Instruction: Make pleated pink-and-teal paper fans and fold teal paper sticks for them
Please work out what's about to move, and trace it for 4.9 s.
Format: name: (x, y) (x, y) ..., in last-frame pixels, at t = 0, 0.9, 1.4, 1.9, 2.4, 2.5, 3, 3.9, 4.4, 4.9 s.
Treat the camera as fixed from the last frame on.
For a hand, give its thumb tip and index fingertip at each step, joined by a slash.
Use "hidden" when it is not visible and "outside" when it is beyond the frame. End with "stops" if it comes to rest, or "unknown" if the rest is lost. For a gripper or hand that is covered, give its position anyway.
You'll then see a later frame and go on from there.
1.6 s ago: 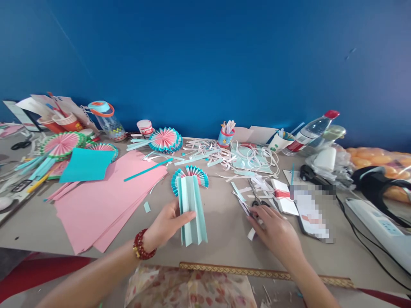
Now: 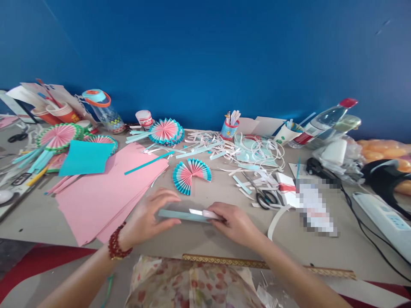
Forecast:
folded light teal paper: (185, 216) (196, 222) (197, 223) (198, 222) (194, 230) (194, 231) (195, 228) (189, 219) (189, 215) (189, 214)
pale pink craft knife: (212, 215) (227, 212) (233, 225) (236, 228) (237, 237) (237, 238) (237, 233) stops
left hand: (179, 218)/(182, 202) (185, 220)/(194, 222) (185, 219)/(191, 223) (187, 220)/(193, 222) (188, 233)/(191, 235) (187, 234)/(191, 235) (187, 230)/(193, 231) (198, 249)/(206, 249) (203, 272)/(212, 225) (204, 274)/(214, 225)
right hand: (216, 220)/(208, 220) (233, 216)/(222, 211) (247, 231)/(231, 220) (246, 232)/(232, 223) (248, 239)/(234, 234) (248, 240)/(234, 235) (249, 237)/(234, 231) (246, 236)/(232, 227) (247, 235)/(231, 226) (249, 242)/(229, 229)

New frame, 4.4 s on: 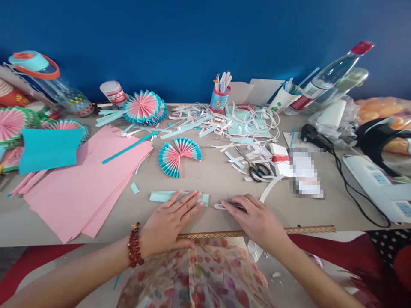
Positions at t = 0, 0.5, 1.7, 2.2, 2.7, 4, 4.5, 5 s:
pale pink craft knife: (227, 207) (227, 209) (224, 212) (220, 213) (217, 214) (211, 214) (208, 213) (205, 211)
right hand: (239, 209)/(223, 203) (241, 214)/(222, 205) (238, 218)/(218, 207) (234, 221)/(216, 208) (228, 220)/(212, 208) (216, 219)/(208, 212) (213, 220)/(204, 211) (217, 218)/(204, 211)

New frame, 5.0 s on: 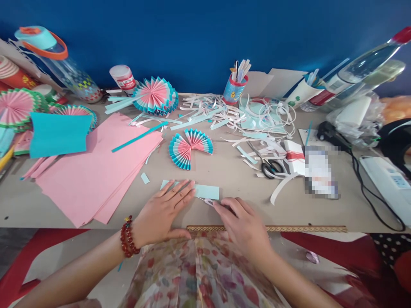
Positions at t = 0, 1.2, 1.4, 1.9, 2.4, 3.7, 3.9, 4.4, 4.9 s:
pale pink craft knife: (217, 204) (208, 204) (203, 204) (199, 201) (197, 200) (190, 199) (189, 199) (187, 199) (182, 203)
left hand: (193, 237)/(198, 190) (181, 239)/(187, 189) (181, 239)/(187, 189) (175, 227)/(179, 183) (160, 219)/(172, 185) (152, 196)/(166, 172) stops
right hand: (229, 212)/(215, 204) (214, 208)/(204, 202) (209, 208)/(200, 202) (203, 206)/(194, 199) (205, 206)/(194, 200) (195, 204)/(187, 199) (193, 203)/(186, 199) (191, 204)/(183, 198) (185, 208)/(177, 203)

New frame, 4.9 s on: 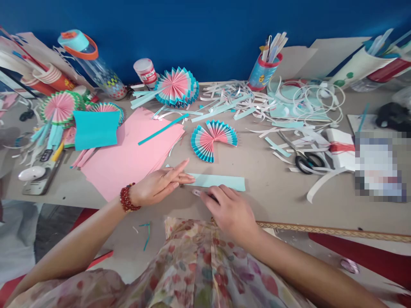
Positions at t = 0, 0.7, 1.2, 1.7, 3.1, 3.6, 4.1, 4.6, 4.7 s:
folded light teal paper: (211, 181) (215, 179) (215, 183) (228, 183) (214, 184) (210, 184) stops
pale pink craft knife: (205, 195) (265, 166) (279, 171) (279, 171) (259, 187) (259, 188) (257, 190) stops
wide light teal paper strip: hidden hidden (227, 134) (243, 148) stops
left hand: (178, 185)/(190, 161) (195, 184)/(199, 184) (216, 135)/(219, 136) (225, 184)/(223, 171) (202, 186)/(205, 183) (224, 221)/(230, 183) (226, 224)/(232, 185) stops
right hand: (209, 200)/(201, 195) (262, 174)/(254, 165) (248, 184)/(242, 178) (254, 180)/(247, 182) (274, 192)/(256, 187) (271, 192)/(256, 186) (273, 194)/(257, 189) stops

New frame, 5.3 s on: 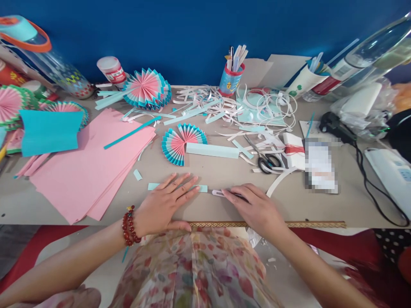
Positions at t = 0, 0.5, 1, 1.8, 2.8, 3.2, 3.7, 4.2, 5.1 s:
pale pink craft knife: (225, 193) (224, 198) (216, 198) (208, 198) (199, 197) (197, 197) (191, 196) (187, 197) (180, 197)
left hand: (193, 230)/(201, 188) (193, 231)/(201, 188) (193, 230)/(201, 186) (189, 229)/(195, 182) unknown
right hand: (238, 198)/(224, 193) (236, 201)/(222, 195) (227, 205)/(214, 195) (221, 206)/(209, 196) (209, 205)/(199, 196) (204, 204)/(194, 196) (201, 203)/(192, 195) (195, 204)/(186, 196) (189, 204)/(180, 196)

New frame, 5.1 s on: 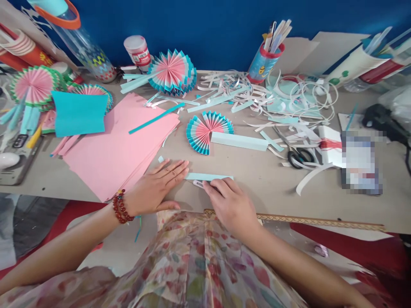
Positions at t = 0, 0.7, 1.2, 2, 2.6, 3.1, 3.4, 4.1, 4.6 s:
folded light teal paper: (202, 177) (201, 176) (200, 176) (200, 176) (202, 176) (209, 172) (212, 175) (214, 173) (219, 176)
pale pink craft knife: (205, 186) (204, 185) (201, 184) (196, 185) (266, 158) (278, 158) stops
narrow light teal paper strip: hidden hidden hidden hidden hidden hidden (207, 165) (179, 140) (179, 140)
left hand: (182, 209)/(191, 170) (168, 207)/(179, 171) (168, 204)/(177, 169) (166, 198)/(177, 168) (186, 183)/(193, 169) (188, 169)/(190, 172) (188, 165)/(188, 168) (200, 176)/(203, 173) (199, 179)/(204, 180)
right hand: (215, 193)/(205, 184) (212, 190)/(204, 184) (209, 190)/(200, 183) (200, 192)/(194, 185) (280, 166)/(267, 154) (238, 183)/(236, 171) (241, 181)/(237, 167) (233, 174)/(230, 176) (238, 181)/(235, 185)

